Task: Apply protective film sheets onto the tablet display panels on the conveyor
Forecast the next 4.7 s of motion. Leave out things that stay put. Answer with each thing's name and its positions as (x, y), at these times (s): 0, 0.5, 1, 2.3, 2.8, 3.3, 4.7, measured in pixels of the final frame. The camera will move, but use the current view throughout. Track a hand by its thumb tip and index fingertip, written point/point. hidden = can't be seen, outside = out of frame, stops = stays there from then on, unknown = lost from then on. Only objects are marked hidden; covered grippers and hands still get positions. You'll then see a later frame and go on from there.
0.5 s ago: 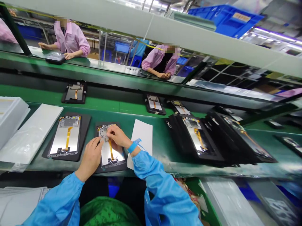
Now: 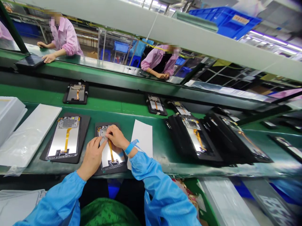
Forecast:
flat white battery with wires: hidden hidden hidden hidden hidden (29, 111) (136, 175)
left hand: (100, 149)/(107, 141) (102, 146)/(108, 138) (104, 146)/(106, 142) (50, 142)/(52, 130) outside (20, 112)/(14, 104) (136, 168)/(136, 157)
right hand: (106, 135)/(107, 137) (106, 135)/(107, 135) (107, 140)/(107, 135) (122, 157)/(122, 147) unknown

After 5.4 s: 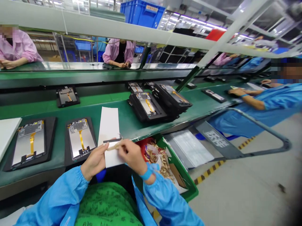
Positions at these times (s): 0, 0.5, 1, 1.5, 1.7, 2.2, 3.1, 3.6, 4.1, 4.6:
flat white battery with wires: (115, 154) (122, 152) (66, 165) (73, 148) (80, 141) (82, 139) stops
left hand: (110, 141)/(115, 138) (114, 142)/(123, 139) (62, 161)/(61, 153) (66, 144)/(65, 139) (75, 139)/(71, 134) (77, 139)/(73, 132) (75, 140)/(75, 132) (76, 140)/(76, 132) (76, 141)/(73, 134) (79, 142)/(68, 135)
right hand: (124, 147)/(122, 148) (127, 161)/(129, 146) (87, 143)/(83, 142) (83, 129)/(81, 130) (91, 130)/(88, 130) (94, 145)/(89, 138) (95, 142)/(90, 139) (95, 142)/(90, 140) (95, 142)/(91, 142) (97, 143)/(91, 140)

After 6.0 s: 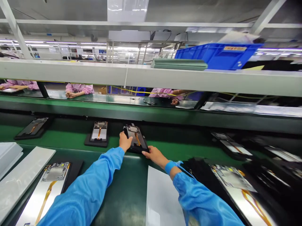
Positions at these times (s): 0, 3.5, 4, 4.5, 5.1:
tablet display panel on black foam pad: (135, 138) (120, 142) stops
right hand: (141, 152)/(143, 150) outside outside unknown

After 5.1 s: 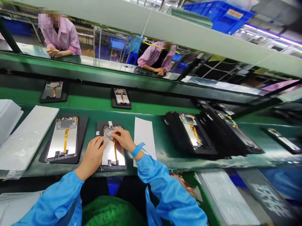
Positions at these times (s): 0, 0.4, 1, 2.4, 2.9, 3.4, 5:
left hand: (101, 149)/(108, 143) (101, 148)/(111, 141) (103, 146)/(111, 139) (96, 138)/(98, 129) unknown

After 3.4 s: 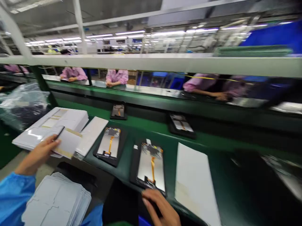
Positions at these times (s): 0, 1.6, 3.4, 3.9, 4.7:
flat white battery with wires: (67, 143) hidden outside outside outside
right hand: (145, 203)/(142, 197) outside outside outside outside

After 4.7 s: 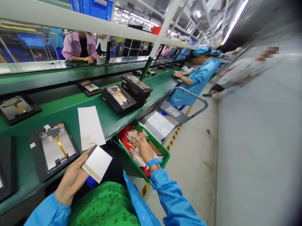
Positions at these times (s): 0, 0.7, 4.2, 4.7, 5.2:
flat white battery with wires: (97, 163) (99, 160) (9, 189) (23, 189) (21, 198)
left hand: (87, 154)/(92, 146) (92, 151)/(98, 146) (14, 200)/(19, 187) (18, 201)/(14, 192) outside/(5, 198)
right hand: (133, 143)/(131, 141) (102, 179)/(105, 181) unknown

